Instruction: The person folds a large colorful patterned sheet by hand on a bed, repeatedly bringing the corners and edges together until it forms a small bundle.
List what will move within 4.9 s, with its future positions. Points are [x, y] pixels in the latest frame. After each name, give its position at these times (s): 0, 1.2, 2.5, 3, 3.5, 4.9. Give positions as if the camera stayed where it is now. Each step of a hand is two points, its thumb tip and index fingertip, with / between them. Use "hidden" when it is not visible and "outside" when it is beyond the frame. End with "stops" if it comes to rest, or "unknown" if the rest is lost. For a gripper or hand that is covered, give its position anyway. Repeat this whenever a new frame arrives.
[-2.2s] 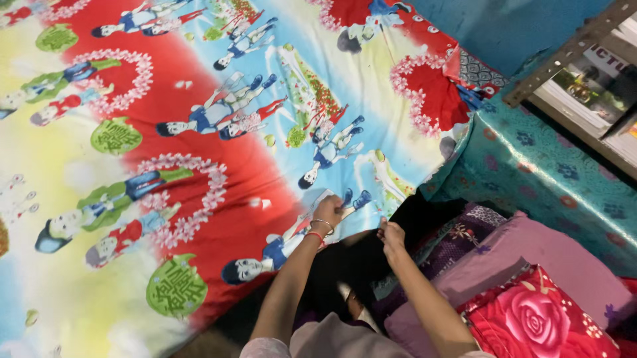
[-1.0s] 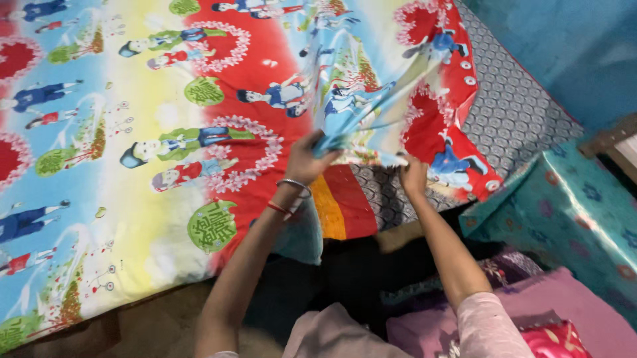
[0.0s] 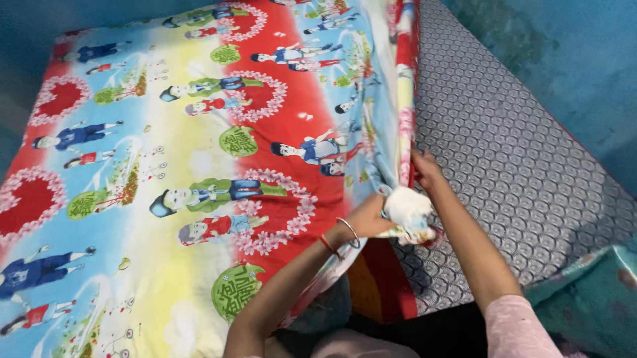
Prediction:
colorful cartoon-print bedsheet: [204, 164] [258, 130] [258, 132] [250, 136] [251, 133] [271, 132]
left hand: [398, 221]/[405, 209] [399, 114]/[395, 114] [367, 105]/[339, 91] [306, 189]/[301, 185] [227, 164]/[218, 156] [197, 306]/[194, 303]
right hand: [409, 151]/[408, 145] [422, 103]/[414, 93] [357, 116]/[353, 82] [393, 58]/[384, 44] [332, 117]/[329, 93] [266, 168]/[254, 166]

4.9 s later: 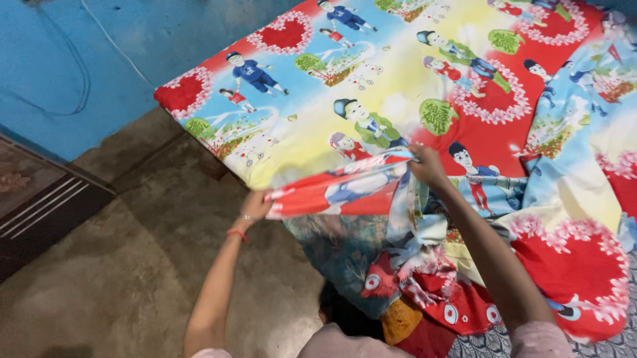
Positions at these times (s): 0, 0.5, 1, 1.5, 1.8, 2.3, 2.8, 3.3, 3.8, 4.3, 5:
colorful cartoon-print bedsheet: [448, 139] [439, 137] [405, 123] [393, 104] [376, 97] [371, 77] [401, 58] [411, 64] [435, 64] [440, 60] [460, 83]
left hand: [273, 199]/[273, 196] [320, 137]/[321, 132] [285, 154]/[274, 147] [248, 167]/[244, 165] [250, 121]/[248, 119] [256, 111]/[247, 99] [243, 90]/[239, 84] [344, 51]/[340, 43] [353, 83]/[353, 52] [353, 68]/[359, 64] [355, 54]/[363, 34]
right hand: [411, 162]/[404, 152] [328, 174]/[334, 123] [308, 135]/[300, 129] [321, 106]/[321, 102] [276, 130]/[271, 100] [283, 91]/[269, 86] [349, 36]/[343, 34] [338, 89]/[337, 71] [371, 62]/[362, 66] [388, 66]/[386, 57] [404, 59]/[401, 61]

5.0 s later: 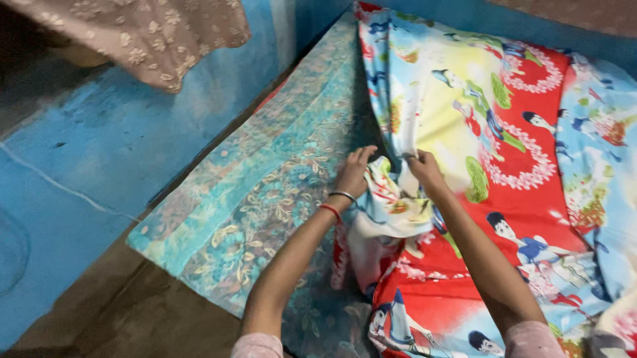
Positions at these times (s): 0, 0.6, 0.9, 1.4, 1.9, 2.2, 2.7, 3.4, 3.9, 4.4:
colorful cartoon-print bedsheet: [493, 189] [501, 185] [509, 190] [515, 196] [517, 216] [509, 221] [513, 216] [508, 206] [516, 204] [512, 215]
left hand: [370, 171]/[377, 150] [398, 186]/[413, 176] [428, 222]/[454, 217] [404, 186]/[426, 159] [432, 214]/[433, 210] [408, 167]/[420, 165] [429, 136]/[433, 131] [426, 134]/[420, 146] [445, 161]/[430, 133] [385, 188]/[384, 177]
right hand: [409, 159]/[404, 160] [433, 160]/[427, 163] [450, 179]/[477, 174] [434, 195]/[430, 187] [442, 222]/[440, 207] [445, 230]/[444, 222] [416, 189]/[443, 169] [406, 197]/[433, 168] [440, 150]/[444, 157] [453, 139]/[448, 139]

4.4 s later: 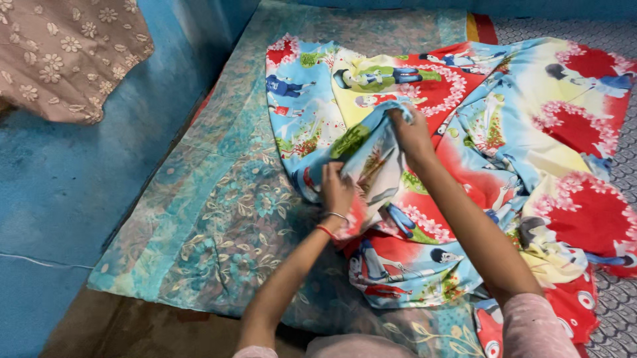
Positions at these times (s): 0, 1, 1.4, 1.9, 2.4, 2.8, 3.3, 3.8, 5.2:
left hand: [345, 176]/[341, 165] [316, 145]/[320, 137] [367, 121]/[367, 117] [327, 129]/[337, 120] [319, 97]/[315, 102] [301, 87]/[302, 86] [337, 110]/[339, 104] [376, 114]/[370, 112] [366, 115]/[367, 110]
right hand: [391, 112]/[387, 113] [460, 113]/[461, 125] [371, 149]/[375, 124] [364, 131]/[364, 133] [345, 141]/[357, 139] [374, 144]/[378, 145] [379, 127]/[386, 134] [380, 112]/[381, 125] [377, 121]/[383, 127]

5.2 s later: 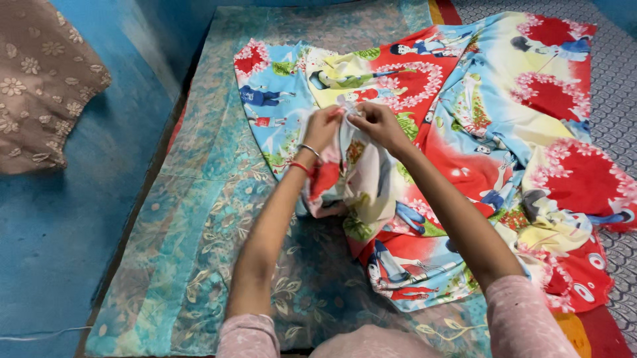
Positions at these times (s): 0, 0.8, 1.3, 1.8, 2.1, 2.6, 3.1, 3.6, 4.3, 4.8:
colorful cartoon-print bedsheet: [443, 154] [440, 150] [438, 152] [440, 149] [439, 150] [440, 150] [444, 150] [450, 140] [437, 145] [444, 146]
left hand: [341, 113]/[341, 108] [320, 69]/[315, 89] [292, 68]/[286, 89] [365, 120]/[352, 121] [363, 109]/[347, 113] [313, 61]/[298, 80] [299, 58]/[287, 77] [356, 104]/[351, 111] [359, 92]/[344, 109] [325, 82]/[308, 99]
right hand: [352, 117]/[358, 123] [360, 137]/[377, 141] [366, 139]/[372, 147] [361, 120]/[366, 118] [366, 117]/[368, 131] [366, 144]/[371, 145] [402, 146]/[403, 138] [381, 121]/[382, 127] [368, 134]/[373, 124] [377, 127]/[379, 127]

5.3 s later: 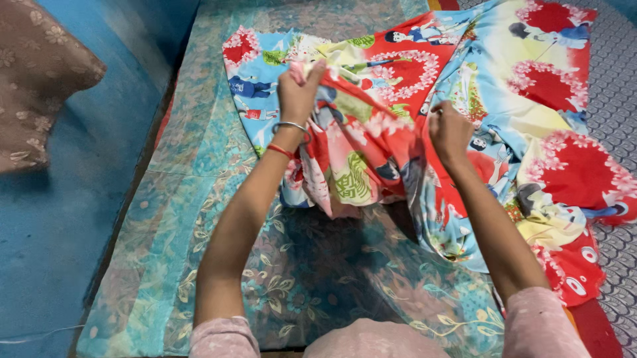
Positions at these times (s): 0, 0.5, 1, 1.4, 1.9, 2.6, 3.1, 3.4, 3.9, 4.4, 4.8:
colorful cartoon-print bedsheet: [423, 134] [439, 137] [445, 131] [422, 135] [446, 127] [442, 132] [455, 131] [446, 137] [438, 139] [439, 133] [436, 133]
left hand: [322, 61]/[302, 85] [322, 62]/[313, 80] [276, 65]/[266, 87] [308, 89]/[307, 88] [367, 120]/[341, 123] [306, 83]/[304, 88] [279, 92]/[276, 103] [367, 118]/[356, 130] [358, 114]/[341, 122] [318, 78]/[308, 94] [320, 74]/[310, 94]
right hand: [437, 116]/[439, 109] [364, 164]/[370, 154] [401, 146]/[402, 147] [419, 105]/[418, 114] [372, 122]/[377, 119] [399, 156]/[401, 151] [389, 124]/[390, 131] [366, 117]/[369, 121] [361, 127]/[364, 115] [365, 163]/[348, 147] [356, 157]/[368, 140]

